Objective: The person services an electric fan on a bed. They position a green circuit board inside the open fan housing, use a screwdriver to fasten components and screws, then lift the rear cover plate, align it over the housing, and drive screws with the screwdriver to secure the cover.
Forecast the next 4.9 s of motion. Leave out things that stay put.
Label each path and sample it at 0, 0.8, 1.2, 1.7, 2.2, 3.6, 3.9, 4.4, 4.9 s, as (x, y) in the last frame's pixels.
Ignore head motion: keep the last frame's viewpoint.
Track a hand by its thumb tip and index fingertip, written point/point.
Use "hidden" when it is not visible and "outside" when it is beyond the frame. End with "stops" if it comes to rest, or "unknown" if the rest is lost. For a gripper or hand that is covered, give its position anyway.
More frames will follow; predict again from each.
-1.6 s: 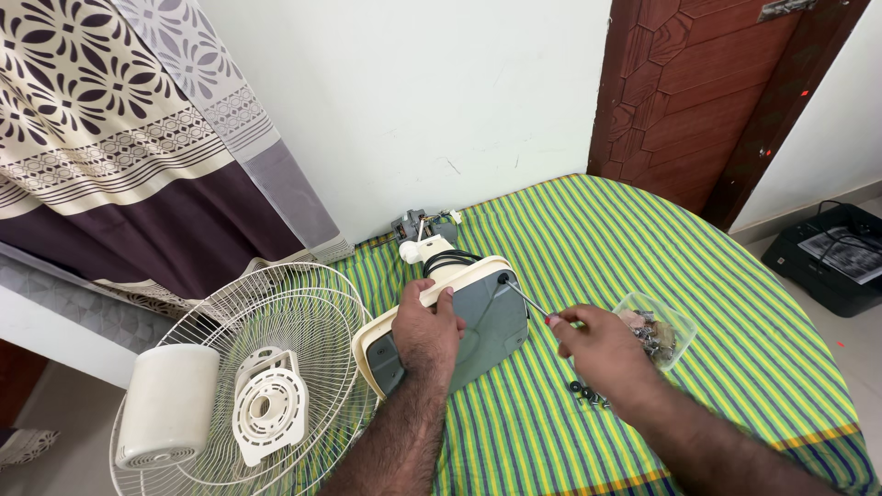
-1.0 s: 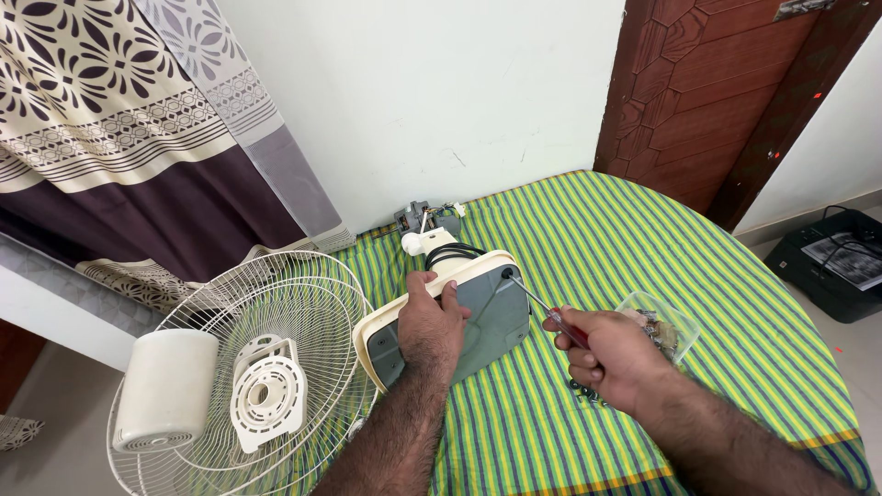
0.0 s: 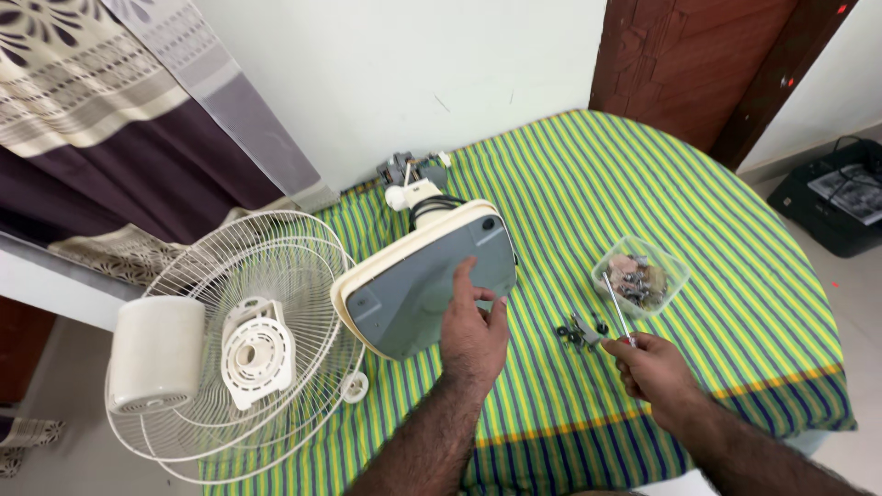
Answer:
red-handled screwdriver: (627, 332) (613, 359) (612, 358) (621, 345) (527, 296) (457, 344) (449, 340) stops
black rubber foot with screw: (562, 332) (552, 336) (544, 336) (520, 334) (446, 295) (401, 297) (404, 288) (408, 284) (411, 285)
left hand: (501, 305)/(471, 263) (556, 343)/(553, 331) (549, 346)/(548, 341) (529, 340)/(524, 335) (449, 296)/(449, 290) (403, 296)/(405, 293) (408, 288)/(401, 292) (411, 285)/(405, 287) (410, 295)/(420, 295)
right hand: (607, 343)/(616, 354) (594, 370)/(603, 386) (594, 370)/(603, 385) (602, 353)/(611, 366) (528, 306)/(526, 325) (455, 340)/(449, 367) (444, 339)/(447, 363) stops

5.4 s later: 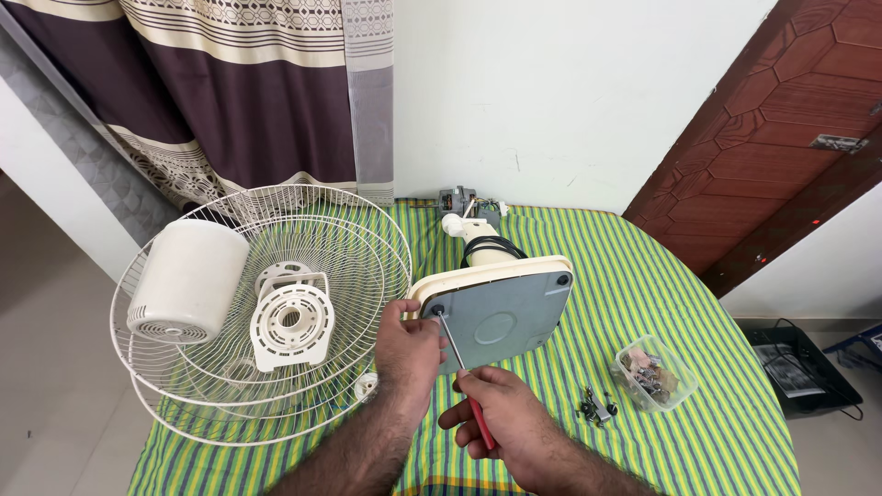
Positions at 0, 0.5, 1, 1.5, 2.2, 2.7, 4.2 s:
red-handled screwdriver: (464, 376) (474, 381) (482, 386) (486, 389) (486, 386) (484, 379) (485, 372)
left hand: (436, 323)/(422, 306) (448, 338)/(433, 313) (457, 338)/(444, 317) (459, 341)/(446, 320) (462, 342)/(485, 354) (477, 336)/(476, 355) (475, 358)/(479, 365)
right hand: (465, 373)/(458, 390) (469, 390)/(473, 400) (481, 390)/(477, 403) (485, 391)/(479, 404) (500, 377)/(476, 388) (465, 392)/(489, 392) (512, 378)/(495, 386)

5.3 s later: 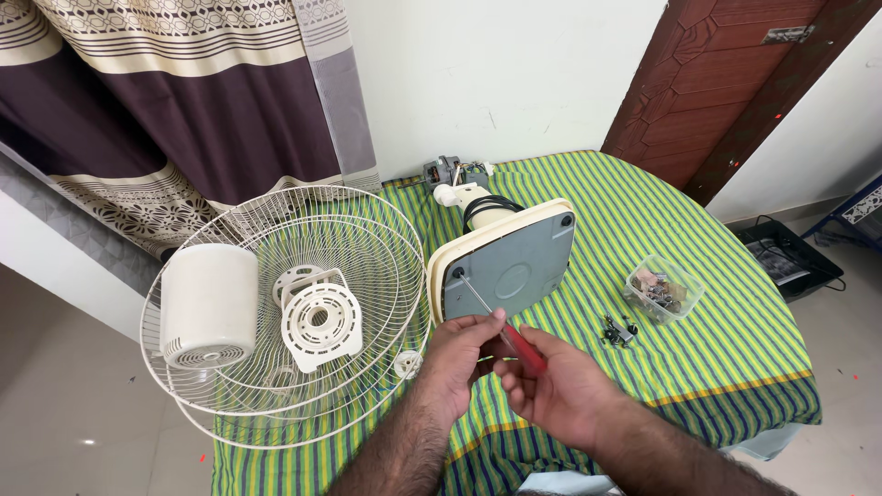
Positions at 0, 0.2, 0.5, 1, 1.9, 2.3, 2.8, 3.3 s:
right hand: (527, 331)/(502, 349) (517, 326)/(521, 347) (520, 333)/(507, 349) (523, 331)/(500, 353) (519, 335)/(507, 332) (504, 342)/(515, 349) (519, 324)/(509, 339) (492, 333)/(499, 357)

